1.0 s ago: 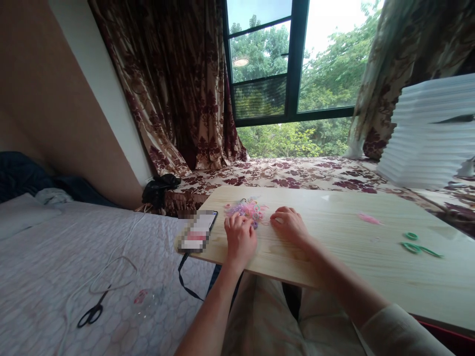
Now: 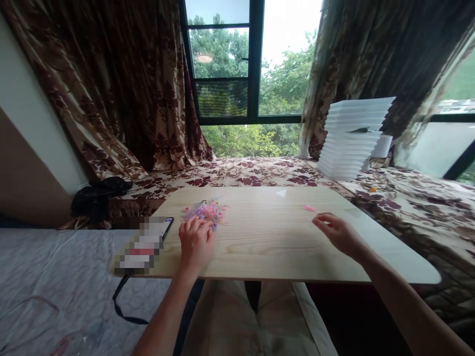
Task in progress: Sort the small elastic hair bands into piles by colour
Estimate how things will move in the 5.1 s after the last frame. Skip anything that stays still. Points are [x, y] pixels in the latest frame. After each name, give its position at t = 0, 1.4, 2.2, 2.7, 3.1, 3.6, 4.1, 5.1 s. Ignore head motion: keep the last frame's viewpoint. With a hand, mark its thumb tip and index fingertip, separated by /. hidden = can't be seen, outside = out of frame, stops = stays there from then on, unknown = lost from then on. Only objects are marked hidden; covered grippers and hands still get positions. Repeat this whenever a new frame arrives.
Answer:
bright pink hair band: hidden hidden hidden hidden [224, 220] [224, 222] [243, 213] [304, 204]
right hand: [310, 218]/[310, 225] [341, 226]/[317, 221] [325, 218]/[307, 215] [234, 220]/[229, 220] [229, 222]/[227, 222] [228, 222]/[227, 224] [246, 213]/[246, 217] [303, 204]/[301, 204]

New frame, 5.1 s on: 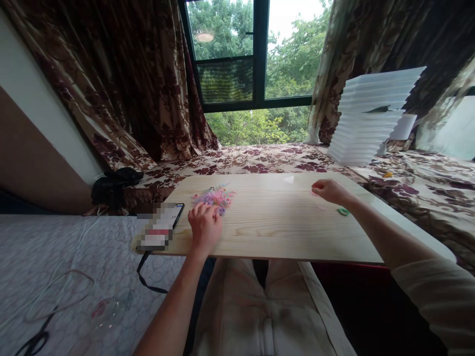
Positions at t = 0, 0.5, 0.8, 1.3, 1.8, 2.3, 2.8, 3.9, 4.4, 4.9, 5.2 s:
dark purple hair band: hidden hidden hidden hidden hidden hidden hidden [223, 205] [223, 206] [224, 206] [240, 204]
right hand: [311, 190]/[310, 190] [241, 207]/[235, 208] [228, 210]/[223, 208] [231, 211]/[222, 207] [231, 211]/[222, 209] [231, 211]/[222, 213] [223, 211]/[224, 214] [227, 206]/[230, 214] [227, 207]/[226, 211] [226, 203]/[223, 205] [243, 200]/[238, 202]

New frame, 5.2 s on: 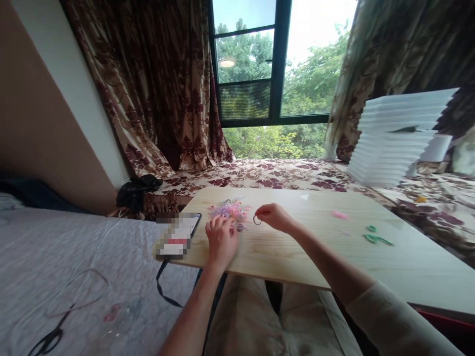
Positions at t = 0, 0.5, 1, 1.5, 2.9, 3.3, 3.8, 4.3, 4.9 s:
dark purple hair band: [258, 220] [362, 210] [371, 218] stops
green hair band: [370, 228] [370, 228] [370, 228] [373, 233] hidden [378, 238] stops
right hand: [261, 216]/[256, 217] [360, 208]/[356, 210] [373, 216]/[378, 219] [375, 234]/[378, 236] [335, 225]/[334, 223] [255, 225]/[251, 228] [250, 227]/[241, 226] [249, 227]/[240, 229] [246, 229]/[242, 229]

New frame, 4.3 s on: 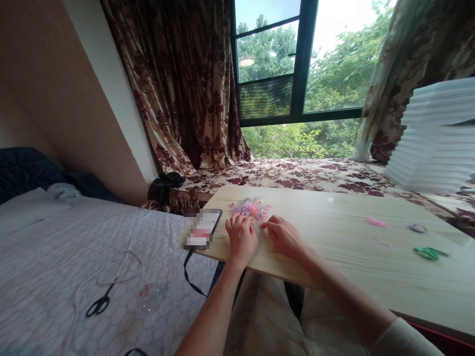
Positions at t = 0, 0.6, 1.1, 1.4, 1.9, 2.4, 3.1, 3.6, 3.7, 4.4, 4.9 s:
dark purple hair band: [261, 226] [263, 228] [265, 227] [267, 226] [318, 217] [427, 226] [417, 229] stops
left hand: [249, 225]/[255, 220] [245, 226]/[251, 218] [243, 227]/[248, 218] [243, 227]/[249, 219] [245, 227]/[249, 221] [245, 228]/[248, 222] [244, 227]/[248, 222] [242, 226]/[247, 220] [241, 226]/[246, 218] [234, 225]/[238, 216] [235, 226]/[239, 217]
right hand: [270, 228]/[260, 228] [267, 229]/[261, 229] [267, 227]/[266, 231] [268, 224]/[267, 230] [318, 215]/[317, 222] [425, 223]/[430, 231] unknown

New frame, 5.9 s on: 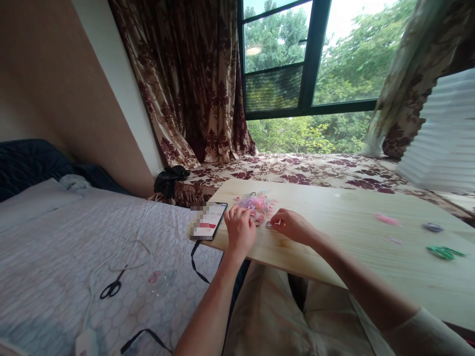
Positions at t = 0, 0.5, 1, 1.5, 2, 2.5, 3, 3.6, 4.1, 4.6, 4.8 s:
dark purple hair band: [269, 224] [277, 222] [405, 224] [437, 227] stops
left hand: [250, 218]/[254, 211] [253, 222]/[258, 216] [254, 223]/[257, 218] [254, 223]/[257, 218] [254, 222]/[256, 218] [255, 222]/[257, 218] [256, 224]/[260, 217] [259, 224]/[262, 217] [265, 225]/[265, 215] [262, 223]/[264, 216] [271, 221]/[272, 212]
right hand: [275, 224]/[271, 226] [285, 222]/[283, 227] [408, 223]/[405, 229] [443, 224]/[440, 230] [372, 216]/[365, 218] [283, 214]/[277, 216] [284, 218]/[274, 217] [279, 219]/[267, 215] [287, 218]/[274, 214] [289, 223]/[275, 223] [292, 223]/[278, 217]

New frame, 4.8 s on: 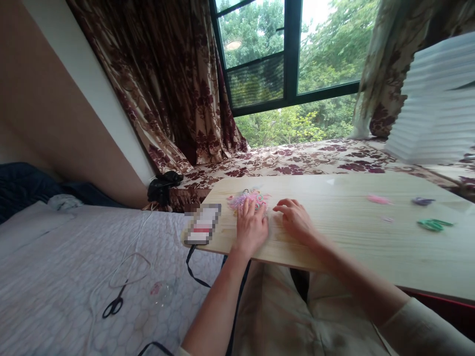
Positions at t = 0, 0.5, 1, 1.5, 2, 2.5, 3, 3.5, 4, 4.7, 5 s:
pale pink hair band: hidden hidden hidden hidden hidden hidden [273, 217] [278, 214] [283, 215] [391, 218] [401, 211]
left hand: [264, 216]/[264, 206] [266, 218]/[265, 208] [273, 216]/[270, 208] [254, 220]/[253, 212] [253, 222]/[253, 212] [254, 222]/[253, 212] [254, 223]/[254, 213] [253, 223]/[254, 213] [253, 223]/[254, 214] stops
right hand: [286, 215]/[271, 211] [286, 214]/[271, 209] [287, 213]/[273, 207] [287, 215]/[271, 212] [285, 216]/[270, 215] [284, 215]/[270, 214] [285, 214]/[271, 212] [281, 209]/[278, 210] [284, 209]/[283, 215] [392, 213]/[398, 223] [398, 209]/[400, 216]

